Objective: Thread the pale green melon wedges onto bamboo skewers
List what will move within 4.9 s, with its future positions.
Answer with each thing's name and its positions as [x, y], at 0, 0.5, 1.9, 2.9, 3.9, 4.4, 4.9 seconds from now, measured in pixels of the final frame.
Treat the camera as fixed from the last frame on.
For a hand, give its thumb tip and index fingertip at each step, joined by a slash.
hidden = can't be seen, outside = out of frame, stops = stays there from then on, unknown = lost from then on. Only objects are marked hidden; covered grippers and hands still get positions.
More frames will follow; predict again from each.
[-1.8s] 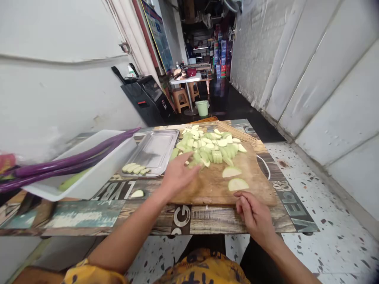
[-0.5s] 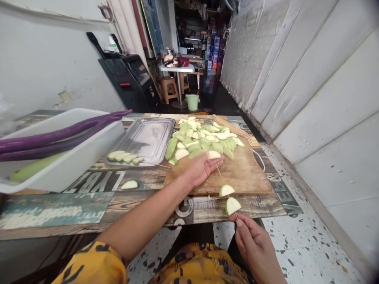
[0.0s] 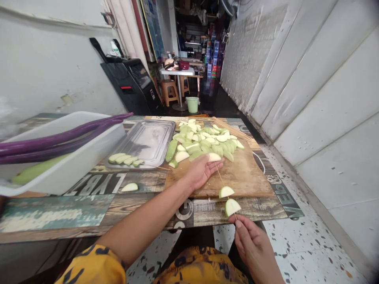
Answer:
bamboo skewer with melon wedges: [227, 193] [226, 193] [226, 193] [222, 191] [218, 186] [217, 186] [214, 184]
left hand: [209, 155]/[216, 155] [210, 155]/[215, 155] [210, 155]/[215, 155] [209, 151]/[213, 155] [205, 152]/[207, 154] stops
right hand: [236, 221]/[229, 221] [235, 220]/[228, 219] [234, 221]/[228, 219] [232, 216]/[223, 216] [225, 207]/[219, 209] [220, 209]/[214, 214] [222, 206]/[215, 208]

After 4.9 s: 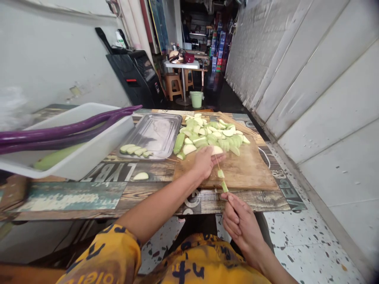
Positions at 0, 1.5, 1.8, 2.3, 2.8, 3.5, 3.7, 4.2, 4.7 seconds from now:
bamboo skewer with melon wedges: [221, 175] [223, 169] [223, 169] [223, 168] [222, 167] [222, 166] [222, 166] [238, 162] [238, 163]
pale green melon wedge: [217, 150] [219, 151] [219, 152] [221, 155] [221, 155] [221, 155] [221, 154] [236, 153] [236, 152]
left hand: [213, 146]/[214, 147] [216, 148]/[216, 149] [217, 148]/[218, 150] [218, 151]/[220, 153] [218, 150]/[219, 153] [218, 151]/[220, 152] [218, 151]/[220, 152] [209, 151]/[197, 144] [208, 158]/[199, 152]
right hand: [229, 195]/[222, 198] [226, 188]/[220, 190] [225, 188]/[220, 191] [225, 188]/[223, 196] [225, 186]/[224, 196] [225, 185]/[223, 195] [224, 185]/[223, 195] [240, 182]/[234, 180] [240, 182]/[233, 181]

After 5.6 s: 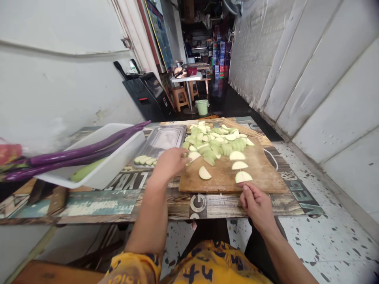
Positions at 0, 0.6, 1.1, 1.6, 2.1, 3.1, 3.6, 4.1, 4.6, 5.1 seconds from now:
bamboo skewer with melon wedges: [240, 166] [243, 169] [246, 175] [230, 176] [227, 176] [220, 174] [220, 174] [217, 173] stops
pale green melon wedge: [237, 155] [237, 156] [237, 161] [225, 165] [224, 165] [217, 163] stops
pale green melon wedge: [205, 173] [206, 172] [216, 142] [212, 144] [213, 145] [211, 145] [214, 148] stops
left hand: [190, 159]/[190, 154] [211, 179]/[204, 169] [216, 150]/[215, 137] [209, 144]/[209, 142] [211, 144]/[211, 142] [207, 141]/[214, 142] [212, 145]/[215, 145] stops
right hand: [244, 186]/[238, 184] [244, 187]/[238, 187] [249, 198]/[241, 195] [239, 204]/[233, 201] [237, 202]/[231, 199] [233, 194]/[226, 197] [230, 199]/[224, 197] [230, 192]/[224, 194] [226, 195]/[222, 194] [227, 192]/[222, 192]

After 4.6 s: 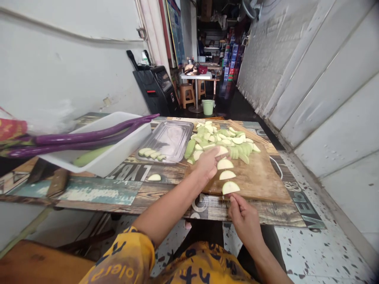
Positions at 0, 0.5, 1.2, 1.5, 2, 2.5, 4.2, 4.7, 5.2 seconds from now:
bamboo skewer with melon wedges: [227, 174] [228, 174] [226, 174] [226, 174] [225, 170] [241, 157] [152, 154] stops
pale green melon wedge: [225, 164] [225, 163] [224, 163] [224, 163] [222, 161] [240, 148] hidden hidden hidden
pale green melon wedge: [222, 151] [222, 151] [222, 153] [222, 154] [219, 152] [235, 138] hidden hidden hidden
left hand: [220, 148]/[222, 147] [220, 149]/[222, 148] [221, 150]/[223, 150] [222, 151]/[224, 150] [217, 146]/[222, 147] [216, 143]/[224, 144] [251, 194]/[245, 200] [250, 192]/[243, 199] [221, 167]/[213, 158]
right hand: [230, 198]/[225, 197] [231, 195]/[225, 195] [230, 196]/[224, 195] [230, 196]/[224, 195] [229, 200]/[226, 194] [251, 181]/[249, 178] unknown

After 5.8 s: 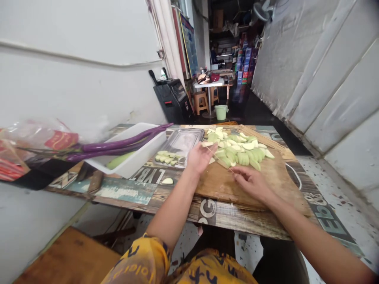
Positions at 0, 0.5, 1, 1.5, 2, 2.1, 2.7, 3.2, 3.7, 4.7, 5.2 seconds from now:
thin bamboo skewer: [232, 172] [232, 176] [230, 177] [230, 177] [231, 178] [231, 178] [232, 179] [234, 181] [239, 183] [237, 191] [234, 189]
pale green melon wedge: [207, 144] [202, 146] [203, 145] [204, 146] [204, 146] [204, 146] [205, 146] [207, 147] [212, 148] [216, 149] [216, 151]
left hand: [202, 141]/[207, 141] [199, 144]/[203, 140] [200, 144]/[203, 140] [201, 144]/[204, 141] [201, 144]/[204, 141] [201, 144]/[204, 141] [202, 143]/[202, 142] [205, 144]/[205, 144] [210, 146]/[211, 145] [213, 146]/[216, 146] [213, 146]/[215, 147]
right hand: [234, 174]/[228, 171] [232, 177]/[226, 174] [229, 177]/[223, 174] [229, 176]/[223, 174] [229, 176]/[223, 174] [229, 176]/[223, 174] [229, 176]/[224, 174] [228, 176]/[223, 176] [229, 173]/[227, 178] [226, 172]/[224, 175] [222, 173]/[222, 178]

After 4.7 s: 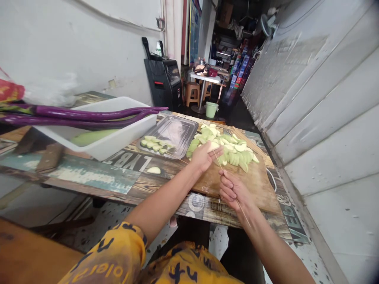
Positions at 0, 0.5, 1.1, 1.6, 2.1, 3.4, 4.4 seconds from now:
thin bamboo skewer: [232, 189] [227, 186] [229, 182] [234, 180] [248, 179] [231, 180] [231, 181]
pale green melon wedge: [214, 146] [213, 147] [219, 153] [226, 158] [245, 157] [222, 168] [222, 167]
left hand: [211, 142]/[214, 143] [211, 143]/[213, 143] [218, 148]/[220, 149] [225, 149]/[227, 153] [222, 166]/[215, 154] [202, 138]/[210, 137] [202, 137]/[211, 139]
right hand: [224, 170]/[221, 173] [218, 170]/[217, 175] [221, 160]/[219, 166] [229, 164]/[226, 168] [245, 163]/[242, 166] [227, 177]/[222, 178] [227, 176]/[221, 178]

